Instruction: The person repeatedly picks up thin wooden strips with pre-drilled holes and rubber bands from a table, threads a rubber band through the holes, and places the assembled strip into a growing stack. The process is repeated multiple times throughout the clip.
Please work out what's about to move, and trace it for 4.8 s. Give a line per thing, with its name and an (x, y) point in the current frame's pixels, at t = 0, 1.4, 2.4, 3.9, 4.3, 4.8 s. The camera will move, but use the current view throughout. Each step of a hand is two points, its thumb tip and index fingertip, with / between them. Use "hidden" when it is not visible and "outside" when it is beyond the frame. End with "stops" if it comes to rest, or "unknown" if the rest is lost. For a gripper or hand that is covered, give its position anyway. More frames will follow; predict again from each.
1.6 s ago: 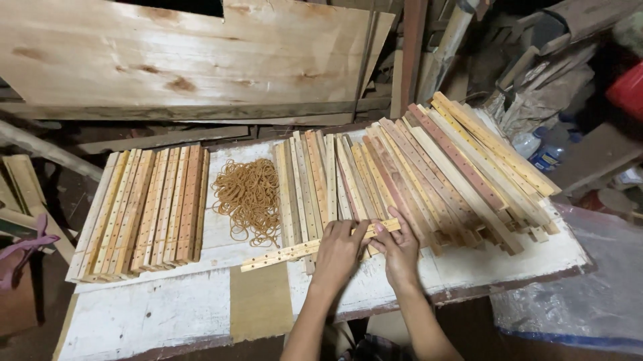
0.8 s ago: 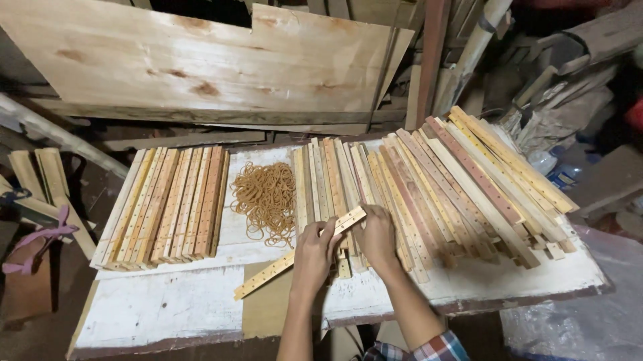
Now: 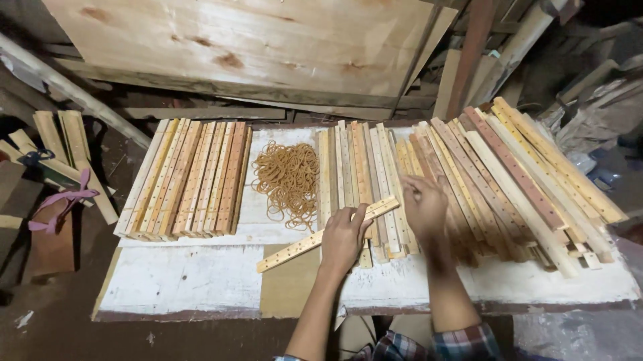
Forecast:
bundle of light drilled wooden strips: (328, 235) (328, 232) (320, 231) (372, 158) (404, 169) (410, 173)
tan rubber band: hidden (296, 151) (421, 199) hidden (411, 246) (411, 251)
left hand: (371, 221)/(366, 206) (359, 225)/(359, 218) (364, 222)/(361, 206) (406, 208)/(369, 185) (410, 229)/(406, 212) (412, 229)/(409, 215)
right hand: (404, 189)/(400, 181) (302, 165)/(298, 163) (417, 202)/(419, 178) (427, 224)/(427, 214) (414, 231)/(415, 215) (403, 239)/(393, 236)

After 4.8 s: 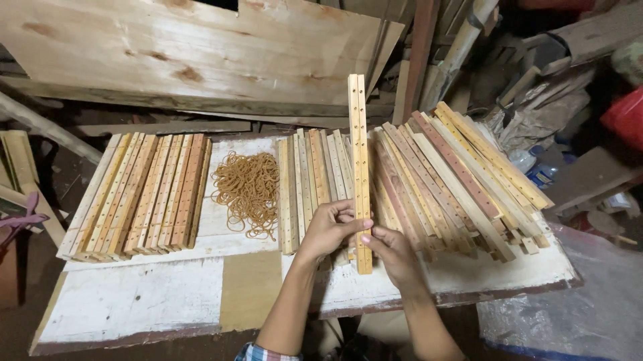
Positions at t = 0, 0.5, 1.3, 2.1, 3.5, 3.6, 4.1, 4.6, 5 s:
bundle of light drilled wooden strips: (361, 173) (362, 174) (355, 174) (374, 195) (316, 224) (315, 225) (316, 224) (324, 221) (324, 221)
tan rubber band: (364, 247) (363, 245) (359, 245) hidden (266, 234) (266, 233) (268, 232) (275, 231) (281, 230)
left hand: (367, 227)/(365, 214) (367, 230)/(366, 214) (362, 223)/(359, 212) (328, 235)/(333, 216) (369, 225)/(363, 213) (369, 225)/(362, 214) (370, 224)/(361, 214) (365, 218)/(359, 210) (344, 198)/(337, 190)
right hand: (356, 235)/(347, 234) (352, 231)/(353, 244) (346, 241)/(342, 239) (394, 191)/(416, 180) (387, 215)/(390, 201) (387, 216)/(389, 203) (385, 215)/(390, 201) (291, 170)/(284, 167) (265, 176)/(260, 173)

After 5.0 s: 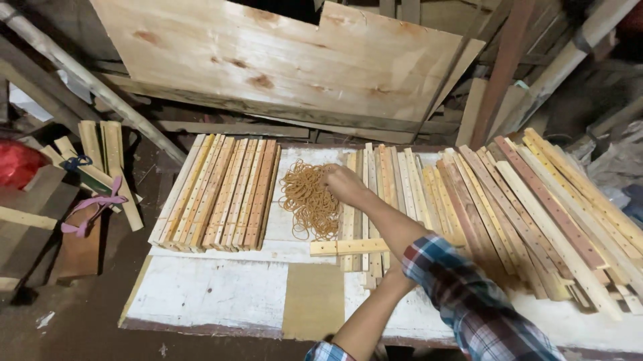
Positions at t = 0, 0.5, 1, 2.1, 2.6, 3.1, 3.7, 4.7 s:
bundle of light drilled wooden strips: (382, 245) (378, 244) (377, 245) (374, 244) (371, 238) (359, 237) (396, 184) (430, 208)
tan rubber band: (337, 248) (334, 246) (335, 248) (317, 248) (312, 254) (296, 219) (368, 135) (420, 140)
tan rubber band: hidden (326, 177) (316, 171) (448, 241) (425, 262) (426, 256) hidden (428, 283)
left hand: (405, 225)/(398, 215) (349, 269)/(343, 258) (389, 234)/(380, 222) (425, 250)/(419, 235) (423, 232)/(418, 212) (421, 264)/(422, 252) (426, 238)/(400, 210) (429, 257)/(421, 233)
right hand: (324, 191)/(319, 187) (326, 187)/(320, 177) (313, 177)/(312, 175) (441, 239)/(453, 226) (429, 274)/(427, 281) (447, 256)/(431, 246) (432, 258)/(430, 249) (439, 279)/(425, 276)

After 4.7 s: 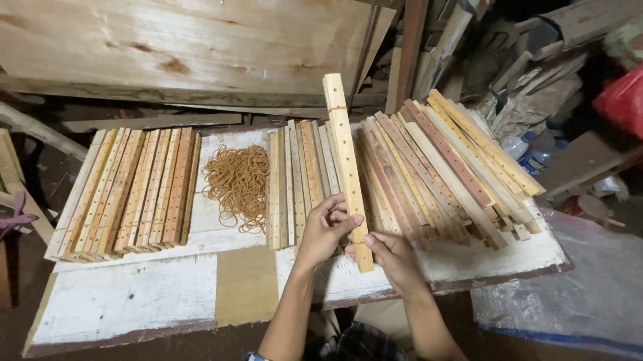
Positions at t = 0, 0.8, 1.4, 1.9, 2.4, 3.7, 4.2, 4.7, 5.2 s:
bundle of light drilled wooden strips: (349, 172) (354, 182) (333, 195) (263, 237) (143, 183) (134, 191) stops
tan rubber band: (338, 108) (346, 117) (315, 141) (244, 177) hidden hidden hidden hidden hidden
tan rubber band: (362, 244) (363, 257) (314, 274) (275, 288) (143, 220) hidden hidden hidden hidden
left hand: (358, 219)/(351, 198) (359, 232)/(353, 210) (360, 244)/(336, 217) (273, 264)/(269, 249) (114, 213)/(100, 201) (275, 219)/(281, 211) (387, 240)/(388, 234) (389, 233)/(383, 216) (401, 219)/(378, 203)
right hand: (370, 238)/(359, 238) (362, 249)/(352, 248) (343, 267)/(345, 245) (276, 289)/(271, 260) (142, 224)/(162, 194) (280, 253)/(277, 240) (382, 259)/(388, 236) (388, 249)/(395, 228) (393, 241)/(400, 222)

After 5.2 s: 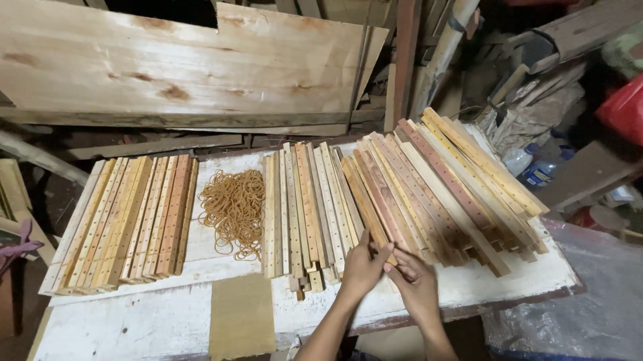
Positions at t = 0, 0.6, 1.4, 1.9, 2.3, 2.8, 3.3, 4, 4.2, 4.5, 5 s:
orange drilled wooden strip: (369, 210) (338, 201) (298, 217) (291, 219) (287, 202) stops
yellow wooden strip: hidden (363, 214) (355, 215) (369, 210) (344, 205) (316, 211) stops
pale drilled wooden strip: hidden hidden (363, 217) (363, 217) (363, 217) (363, 217) (363, 217) (365, 219) (362, 224) (356, 219) (325, 207)
left hand: (392, 243)/(370, 226) (357, 254)/(335, 228) (315, 259)/(294, 238) (301, 256)/(285, 236) (318, 249)/(312, 233) (327, 248)/(319, 229) (328, 254)/(319, 233) (328, 254)/(318, 232) (328, 254)/(319, 231) (323, 252)/(317, 232) (321, 247)/(322, 235)
right hand: (385, 267)/(393, 245) (383, 263)/(381, 249) (366, 268)/(368, 250) (384, 257)/(383, 245) (357, 256)/(360, 240) (382, 279)/(388, 274) (390, 279)/(411, 300) (394, 277)/(393, 263) (373, 275)/(369, 271) (355, 271)/(363, 250) (337, 253)/(339, 232)

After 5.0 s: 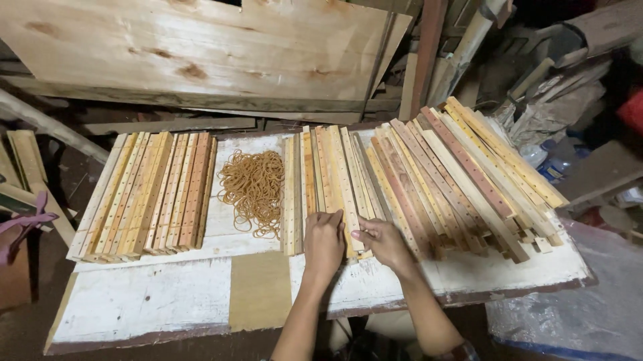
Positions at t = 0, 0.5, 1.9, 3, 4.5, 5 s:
yellow wooden strip: (335, 190) (337, 189) (354, 206) (343, 214) (332, 218) (326, 218)
pale drilled wooden strip: (347, 189) (346, 190) (354, 201) (343, 209) (332, 214) (326, 214)
left hand: (342, 227)/(343, 215) (346, 224)/(344, 216) (293, 241)/(289, 220) (286, 238)/(292, 219) (270, 241)/(248, 215) (377, 221)/(376, 199)
right hand: (356, 234)/(359, 214) (357, 236)/(354, 222) (403, 187)/(419, 169) (398, 203)/(403, 185) (403, 204)/(405, 191) (398, 201)/(402, 190)

